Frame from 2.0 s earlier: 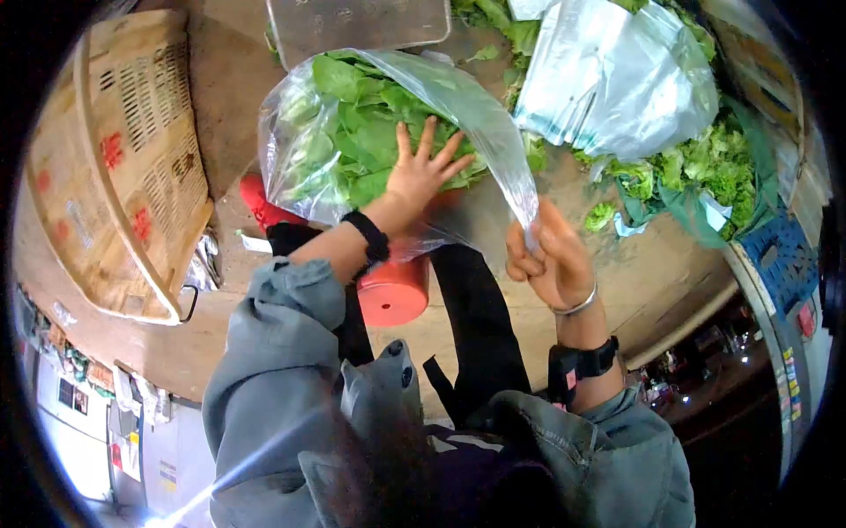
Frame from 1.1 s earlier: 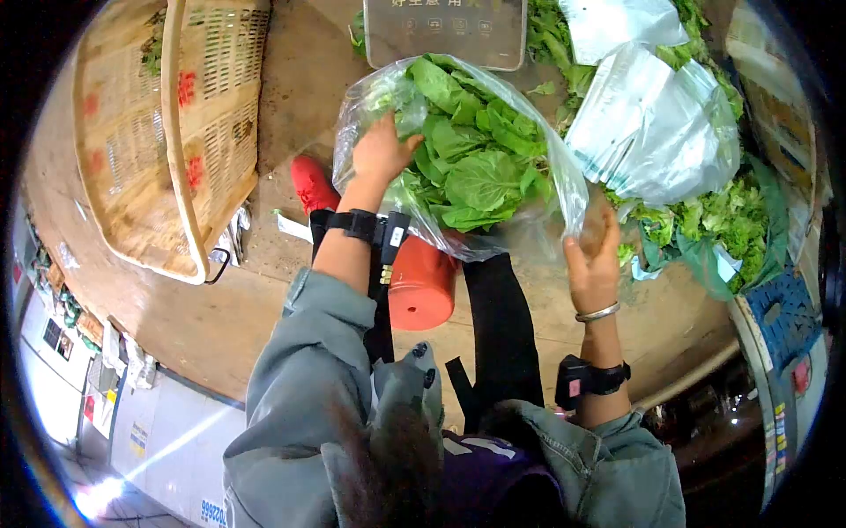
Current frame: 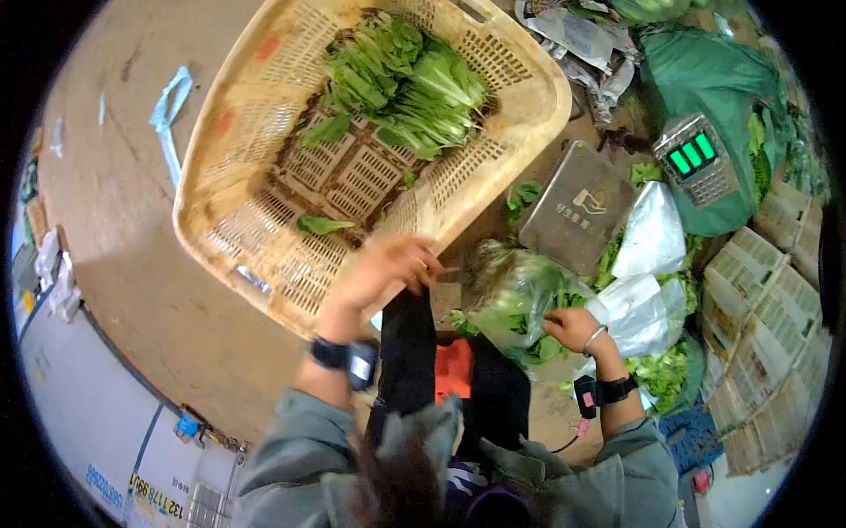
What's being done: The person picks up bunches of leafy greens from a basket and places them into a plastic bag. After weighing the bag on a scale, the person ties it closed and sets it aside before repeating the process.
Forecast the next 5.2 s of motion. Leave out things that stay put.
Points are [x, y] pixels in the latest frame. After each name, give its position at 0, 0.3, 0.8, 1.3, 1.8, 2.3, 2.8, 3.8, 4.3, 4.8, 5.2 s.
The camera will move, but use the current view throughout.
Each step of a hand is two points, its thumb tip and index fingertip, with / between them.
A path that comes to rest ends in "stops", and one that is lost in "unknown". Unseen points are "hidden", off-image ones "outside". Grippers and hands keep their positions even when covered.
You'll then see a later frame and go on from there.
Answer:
clear plastic bag of greens: [526, 301] [502, 282] stops
bunch of leafy greens: [439, 99] [439, 99] [425, 89] [421, 98] [410, 93] [398, 94] [381, 86] [268, 191] [432, 240] [602, 382] [533, 324]
left hand: [402, 221]/[416, 222] [404, 132]/[407, 142] [411, 97]/[430, 103] [397, 108]/[414, 113] [381, 109]/[403, 110] [363, 128]/[391, 127] [338, 150]/[361, 150] [303, 326]/[319, 319] [334, 378]/[347, 342] [583, 372]/[592, 344] [518, 320]/[536, 287]
right hand: [541, 307]/[542, 300] [454, 88]/[472, 87] [423, 94]/[464, 102] [418, 81]/[449, 91] [396, 85]/[416, 90] [389, 115]/[436, 94] [372, 143]/[415, 106] [270, 281]/[275, 206] [375, 375]/[430, 321] [541, 369]/[534, 355] [459, 331]/[467, 318]

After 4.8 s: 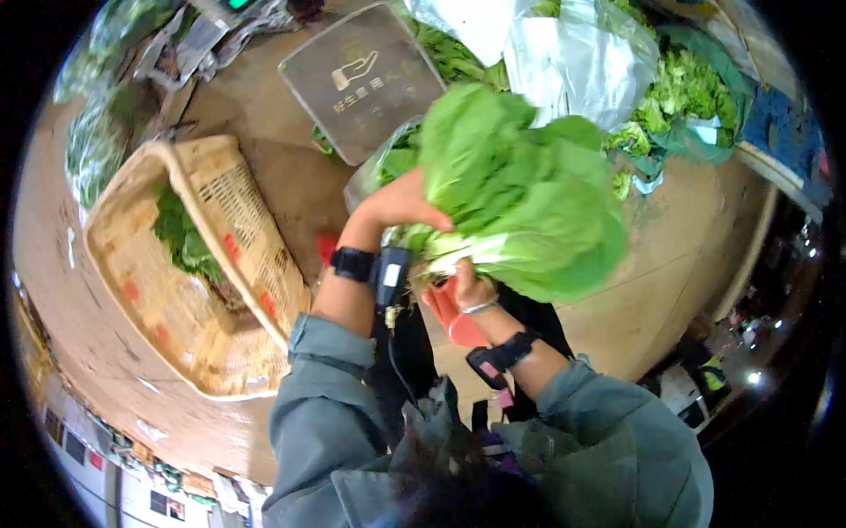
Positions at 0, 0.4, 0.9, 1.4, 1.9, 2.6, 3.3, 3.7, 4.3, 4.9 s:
clear plastic bag of greens: [390, 161] [390, 161] [390, 161] [376, 221] [392, 216] [437, 205] [436, 206] [420, 199] [363, 248] [363, 248]
bunch of leafy greens: [516, 198] [425, 210] [403, 212] [386, 217] [413, 202] [431, 207] [431, 221] [402, 221] [384, 217] [384, 217]
left hand: [433, 233]/[441, 175] [397, 228]/[386, 180] [363, 242]/[343, 209] [327, 256]/[330, 261] [341, 281]/[353, 279] [358, 276]/[367, 272] [469, 230]/[468, 197] [461, 211]/[471, 189] [215, 297]/[219, 295] [232, 234]/[227, 236]
right hand: [432, 262]/[431, 247] [389, 281]/[396, 260] [388, 283]/[373, 272] [371, 281]/[359, 263] [399, 262]/[367, 238] [408, 248]/[391, 223] [540, 153]/[539, 149] [561, 176]/[556, 163] [172, 265]/[177, 249] [217, 233]/[219, 203]

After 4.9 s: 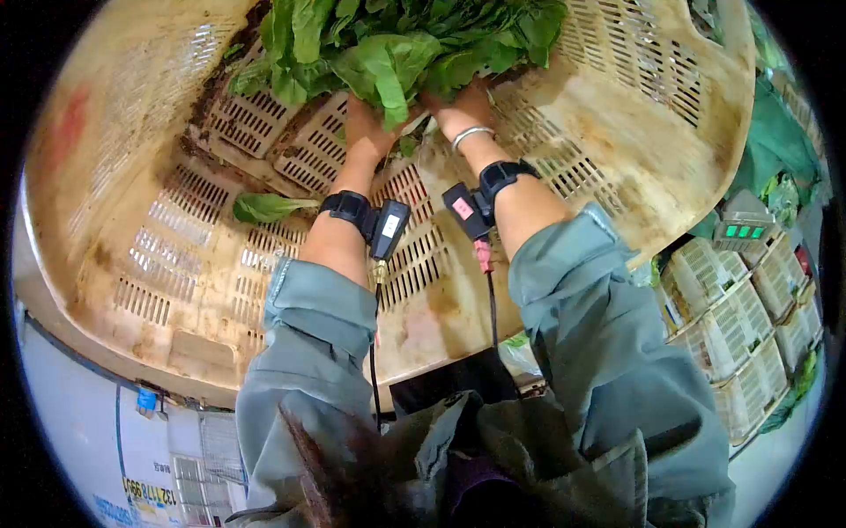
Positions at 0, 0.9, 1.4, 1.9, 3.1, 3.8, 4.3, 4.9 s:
clear plastic bag of greens: [518, 354] [518, 354] [518, 354] [518, 354] [518, 354] [554, 334] [532, 311] [546, 334]
bunch of leafy greens: [403, 73] [436, 121] [364, 372] [585, 393] [548, 320] [566, 344] [542, 320] [564, 368]
left hand: [416, 114]/[379, 83] [412, 121]/[428, 123] [305, 424]/[319, 378] [574, 410]/[571, 393] [549, 334]/[541, 328] [566, 362]/[584, 350] [538, 335]/[557, 330] [539, 345]/[546, 339]
right hand: [416, 87]/[459, 68] [448, 126]/[445, 143] [377, 423]/[376, 382] [585, 400]/[582, 387] [594, 368]/[595, 364] [584, 365]/[590, 357] [594, 346]/[597, 338] [576, 375]/[569, 371]

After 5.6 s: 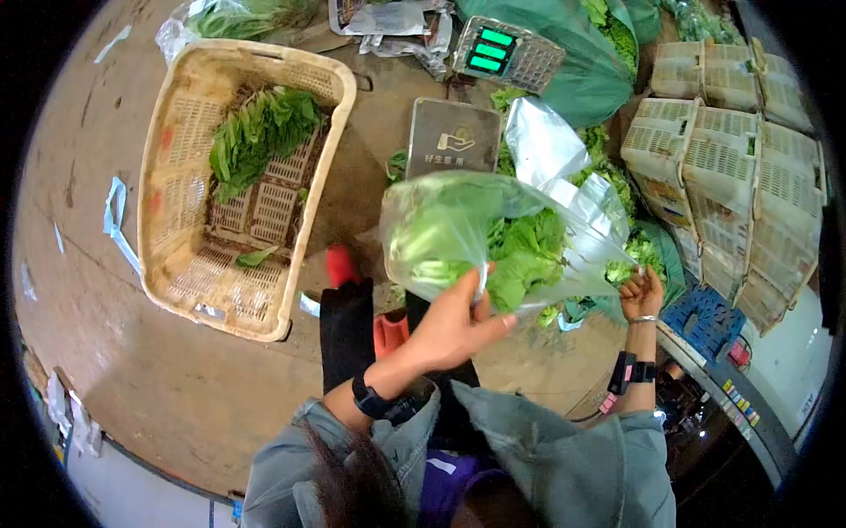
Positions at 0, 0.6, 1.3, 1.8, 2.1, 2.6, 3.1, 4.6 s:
clear plastic bag of greens: [489, 240] [493, 138] [482, 134] [441, 90] [441, 90] [441, 90] [441, 90] [487, 126]
bunch of leafy greens: [526, 251] [515, 142] [503, 142] [503, 142] [503, 142] [503, 142] [503, 142] hidden
bunch of leafy greens: [268, 125] [268, 125] [268, 125] [268, 125] [278, 121] [267, 134] [266, 117] [487, 117]
left hand: [508, 311]/[487, 264] [472, 122]/[456, 131] [373, 160]/[365, 167] [216, 160]/[216, 165] [255, 112]/[249, 108] [248, 128]/[245, 122] [236, 130]/[229, 127] [464, 95]/[466, 106]
right hand: [648, 260]/[635, 261] [592, 161]/[588, 164] [536, 179]/[536, 176] [289, 83]/[298, 83] [278, 97]/[296, 78] [258, 123]/[284, 100] [265, 108]/[288, 96] [443, 123]/[437, 106]

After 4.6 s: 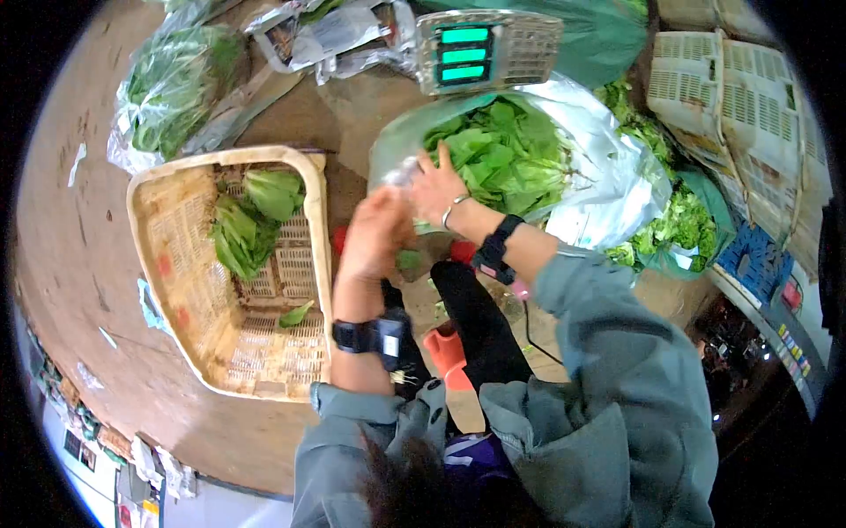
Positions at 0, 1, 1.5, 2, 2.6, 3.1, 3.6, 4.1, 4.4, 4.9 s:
clear plastic bag of greens: [482, 158] [469, 171] [469, 171] [511, 164] [569, 169] [513, 171] [520, 231] [531, 270] [543, 276] [542, 310]
bunch of leafy greens: [478, 152] [447, 113] [447, 113] [447, 113] [447, 113] [447, 113] [486, 192] [512, 264] [538, 294] [550, 323]
small bunch of leafy greens: [274, 194] [251, 204] [258, 208] [562, 188] [558, 174] [558, 174] [558, 174] [566, 198] [570, 213] [560, 284]
left hand: [430, 189]/[438, 197] [267, 175]/[251, 177] [250, 213]/[253, 205] [562, 174]/[573, 159] [516, 180]/[506, 148] [430, 127]/[390, 131] [419, 281]/[438, 251] [463, 304]/[463, 263] [478, 333]/[478, 288] [485, 400]/[464, 348]
right hand: [426, 177]/[413, 155] [397, 299]/[397, 292] [559, 231]/[576, 213] [633, 197]/[624, 204] [643, 245]/[644, 232] [534, 288]/[532, 278] [433, 220]/[429, 194] [575, 229]/[590, 220] [638, 238]/[630, 242] [644, 301]/[628, 301]

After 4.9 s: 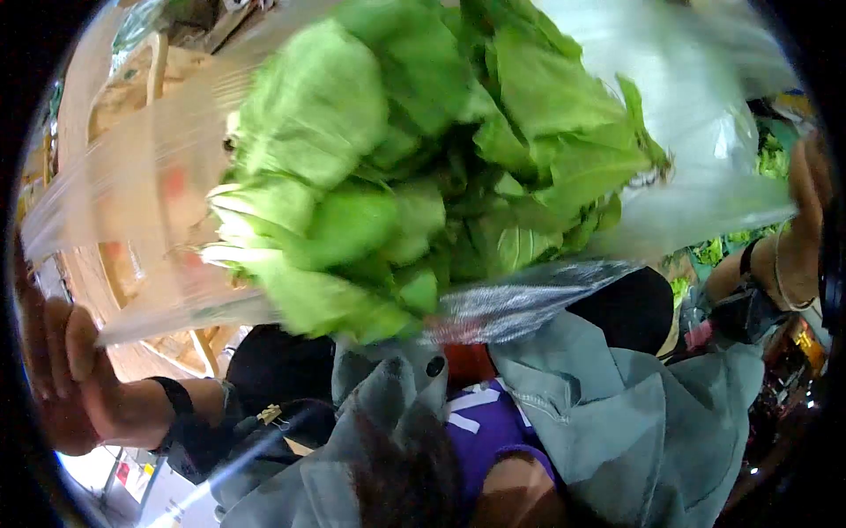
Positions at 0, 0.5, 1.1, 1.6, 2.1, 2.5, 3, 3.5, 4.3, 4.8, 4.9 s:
clear plastic bag of greens: [423, 172] [455, 272] [485, 268] [477, 307] [587, 277] [508, 272] [503, 284] [512, 307] [441, 277] [461, 283] [461, 282]
bunch of leafy greens: [337, 165] [408, 290] [436, 270] [422, 336] hidden hidden hidden hidden hidden hidden hidden
small bunch of leafy greens: [568, 119] [563, 236] hidden hidden hidden hidden hidden hidden hidden hidden hidden

